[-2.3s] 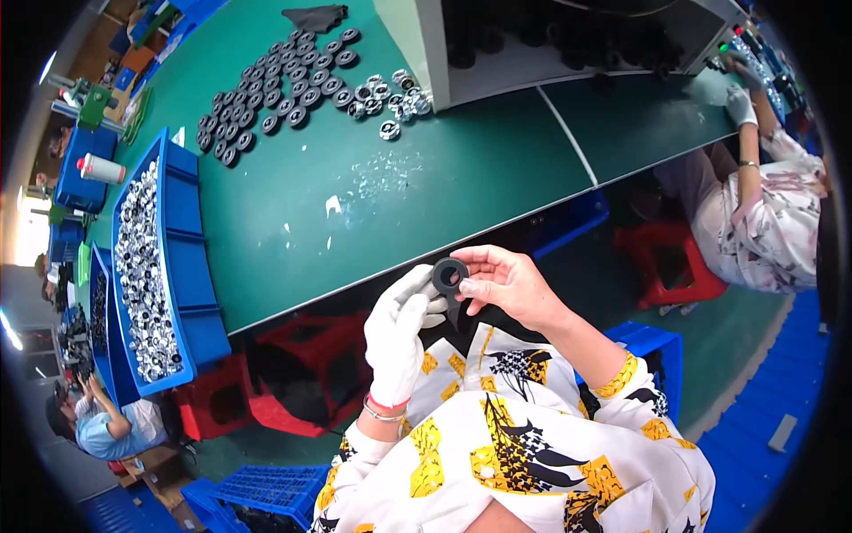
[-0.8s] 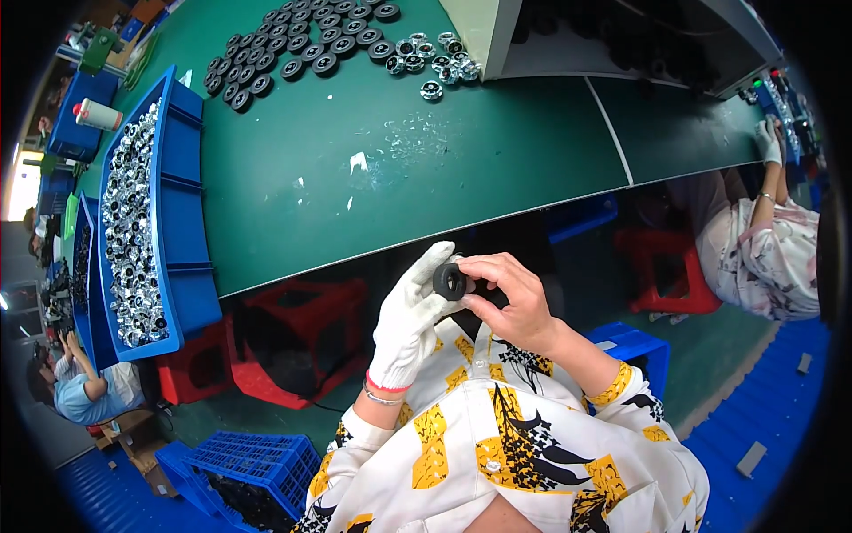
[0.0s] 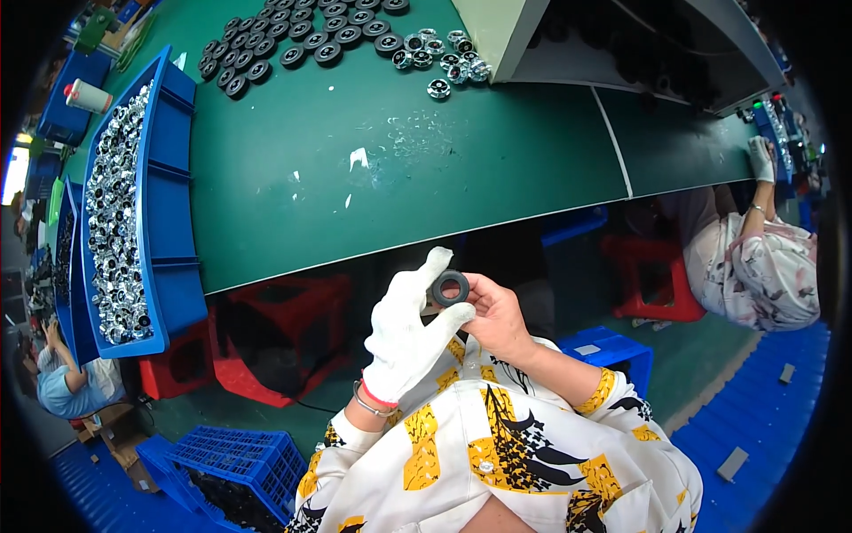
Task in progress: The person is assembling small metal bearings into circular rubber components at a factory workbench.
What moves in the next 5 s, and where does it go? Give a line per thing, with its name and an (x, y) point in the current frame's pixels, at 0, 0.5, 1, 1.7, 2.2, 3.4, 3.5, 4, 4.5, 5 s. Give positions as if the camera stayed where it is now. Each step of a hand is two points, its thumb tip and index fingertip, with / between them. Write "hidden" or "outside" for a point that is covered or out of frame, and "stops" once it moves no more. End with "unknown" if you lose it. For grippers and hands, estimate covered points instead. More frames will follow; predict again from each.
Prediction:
black rubber ring: (450, 288) (444, 293) (439, 288) (370, 275) (425, 268) (457, 299) (459, 291) (465, 278) (468, 274) (460, 287)
shiny metal bearing: (438, 89) (438, 89) (438, 89) (434, 92) (435, 274) (458, 295) (460, 296) (466, 284) stops
left hand: (461, 312)/(444, 254) (461, 314)/(437, 256) (446, 310)/(425, 249) (374, 286)/(390, 235) (430, 283)/(426, 240) (466, 306)/(461, 271) (466, 304)/(462, 268) (467, 288)/(460, 254) (462, 283)/(462, 252) (466, 292)/(467, 264)
right hand: (444, 316)/(443, 283) (443, 319)/(438, 280) (451, 315)/(442, 270) (441, 106)/(435, 85) (444, 288)/(438, 269) (475, 301)/(468, 278) (475, 301)/(469, 276) (471, 295)/(474, 269) (471, 293)/(478, 265) (462, 310)/(468, 265)

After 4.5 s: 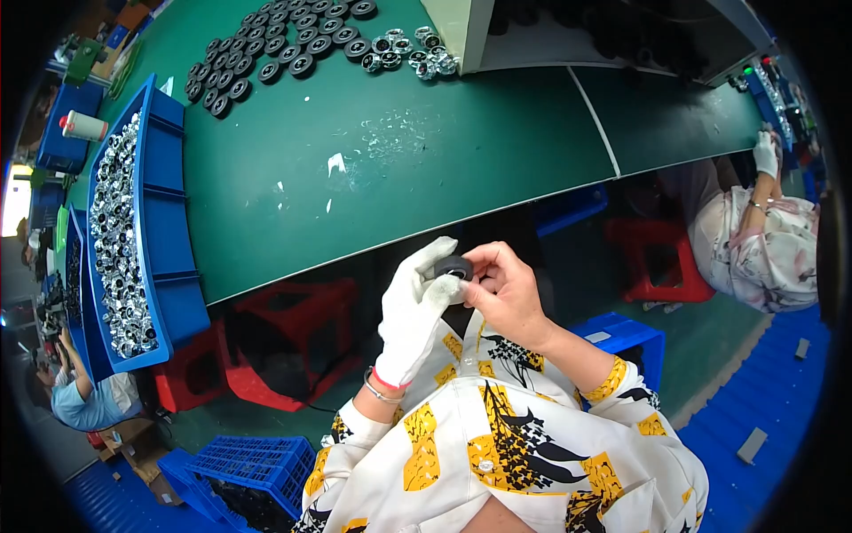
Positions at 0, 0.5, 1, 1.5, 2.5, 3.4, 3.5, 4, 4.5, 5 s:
black rubber ring: (453, 269) (445, 282) (450, 278) (454, 279) (462, 225) (265, 103) (271, 96) stops
shiny metal bearing: (453, 274) (451, 276) (450, 278) (454, 279) (462, 225) (264, 103) (270, 95) stops
black rubber ring: hidden hidden hidden hidden hidden hidden hidden hidden (501, 182) (422, 269)
left hand: (448, 278)/(447, 248) (453, 286)/(454, 258) (447, 282)/(448, 252) (435, 278)/(445, 256) (379, 274)/(394, 246) (350, 226)/(334, 197) (350, 226)/(333, 198) (347, 222)/(339, 197) (340, 235)/(337, 205) (394, 275)/(403, 230)
right hand: (460, 287)/(465, 259) (452, 305)/(453, 260) (456, 295)/(457, 256) (460, 302)/(458, 257) (496, 219)/(453, 219) (292, 126)/(287, 105) (304, 125)/(301, 104) (519, 30)/(528, 8) (531, 171)/(494, 170) (430, 288)/(417, 245)

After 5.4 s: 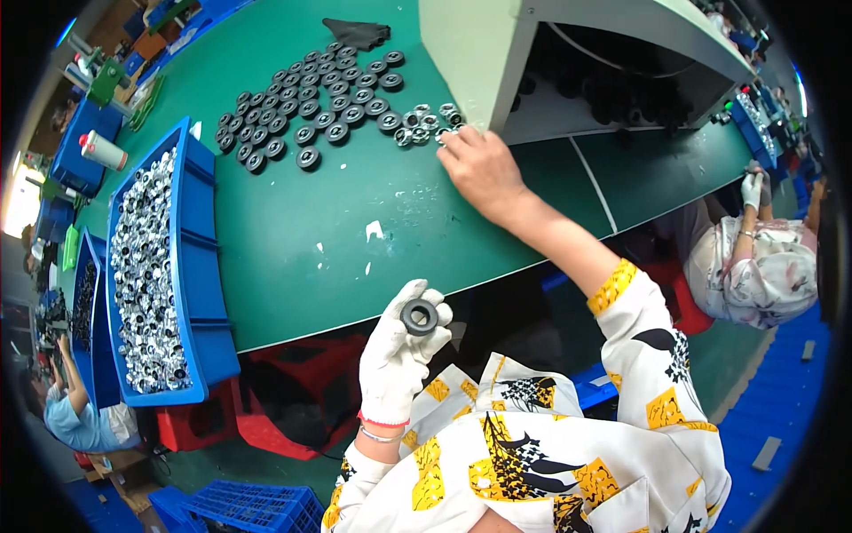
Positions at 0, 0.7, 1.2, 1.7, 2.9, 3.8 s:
black rubber ring: (419, 317) (450, 310) (457, 314) (463, 321) (466, 310) (465, 308)
shiny metal bearing: (446, 137) (458, 309) (465, 318) (469, 327) (468, 314) (471, 311)
left hand: (402, 324)/(420, 287) (441, 319)/(442, 281) (459, 327)/(448, 286) (470, 336)/(448, 289) (466, 319)/(453, 288) (467, 315)/(459, 286)
right hand: (458, 165)/(452, 155) (468, 306)/(454, 294) (477, 321)/(474, 314) (483, 337)/(468, 301) (483, 315)/(469, 292) (482, 316)/(468, 290)

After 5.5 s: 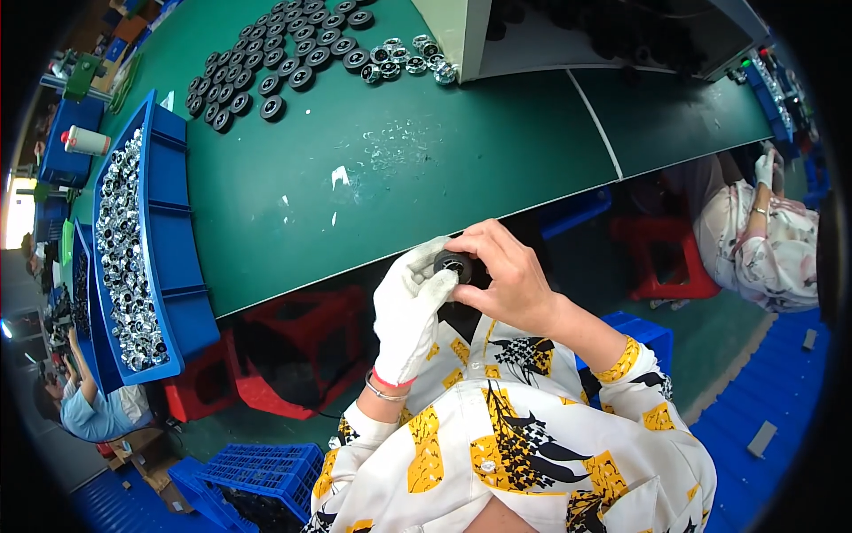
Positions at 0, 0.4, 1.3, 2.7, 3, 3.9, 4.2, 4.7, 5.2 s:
left hand: (449, 274)/(437, 239) (461, 281)/(446, 239) (448, 281)/(436, 241) (452, 278)/(434, 236) (457, 287)/(439, 237) (431, 270)/(426, 238) (435, 280)/(437, 246) (439, 267)/(436, 240) (441, 271)/(431, 244)
right hand: (452, 286)/(453, 243) (451, 289)/(451, 253) (461, 293)/(457, 250) (466, 258)/(453, 244) (462, 264)/(448, 260) (463, 298)/(442, 253) (462, 304)/(436, 264) (457, 275)/(447, 245) (456, 287)/(447, 246)

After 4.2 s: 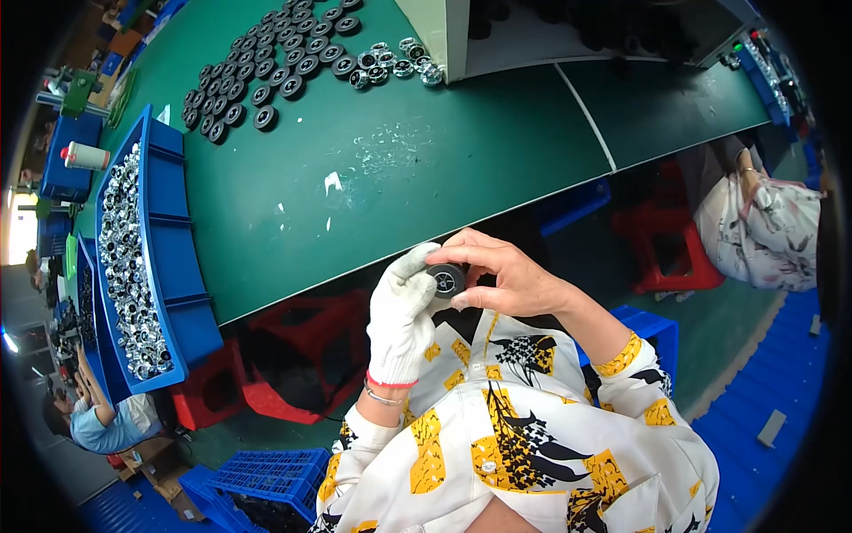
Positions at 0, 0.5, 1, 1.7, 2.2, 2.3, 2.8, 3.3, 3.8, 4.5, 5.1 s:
black rubber ring: (445, 280) (431, 263) (440, 269) (445, 260) (467, 260) (467, 262) (456, 255) (311, 177) (281, 126) stops
shiny metal bearing: (443, 281) (430, 267) (438, 272) (446, 262) (467, 260) (467, 262) (456, 255) (310, 177) (280, 125) stops
black rubber ring: hidden hidden hidden hidden hidden hidden hidden hidden hidden (495, 156) (449, 230)
left hand: (430, 280)/(432, 247) (434, 267)/(431, 240) (436, 270)/(425, 245) (428, 269)/(425, 243) (410, 273)/(406, 245) (415, 275)/(411, 248) (416, 270)/(415, 243) (325, 254)/(301, 235) (320, 242)/(297, 218) (313, 236)/(294, 214) (380, 283)/(365, 253)
right hand: (459, 303)/(430, 264) (452, 274)/(441, 244) (453, 286)/(441, 245) (454, 281)/(446, 239) (469, 292)/(460, 236) (469, 294)/(461, 238) (461, 287)/(451, 231) (323, 196)/(307, 165) (435, 97)/(443, 87) (524, 147)/(499, 154) (480, 212)/(452, 227)

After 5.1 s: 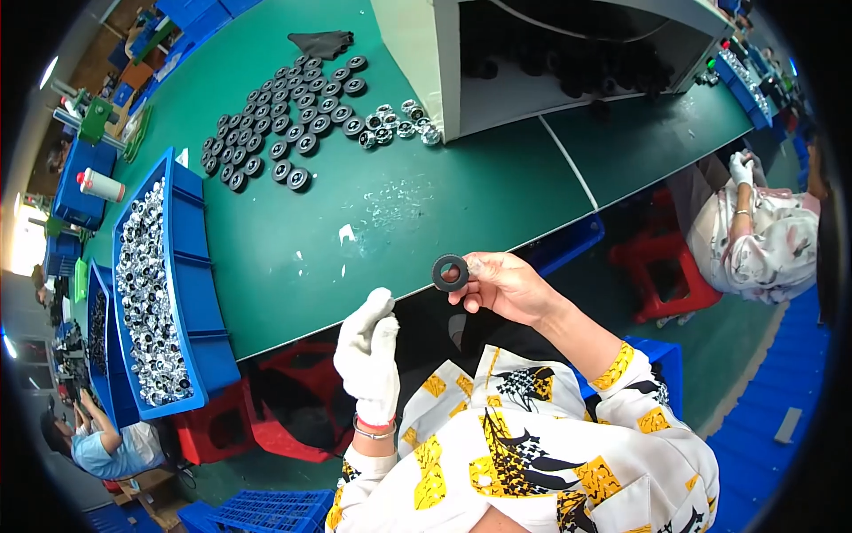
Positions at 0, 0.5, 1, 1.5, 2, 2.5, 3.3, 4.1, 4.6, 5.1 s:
black rubber ring: (450, 273) (435, 299) (431, 306) (380, 311) (379, 316) (390, 312) (414, 316) (429, 324) (431, 323) (437, 322)
shiny metal bearing: (430, 135) (430, 135) (430, 135) (430, 135) (409, 152) (418, 187) (444, 286) (443, 324) stops
left hand: (389, 322)/(376, 296) (408, 328)/(400, 299) (421, 327)/(399, 292) (366, 323)/(384, 279) (354, 327)/(386, 282) (366, 322)/(392, 281) (399, 319)/(419, 285) (424, 321)/(442, 297) (425, 322)/(445, 302) (429, 319)/(436, 298)
right hand: (477, 256)/(452, 271) (443, 323)/(440, 281) (444, 325)/(432, 287) (434, 177)/(418, 152) (423, 154)/(413, 140) (427, 199)/(419, 175) (454, 303)/(443, 271) (449, 342)/(446, 313) (451, 334)/(450, 309) (451, 335)/(447, 314)

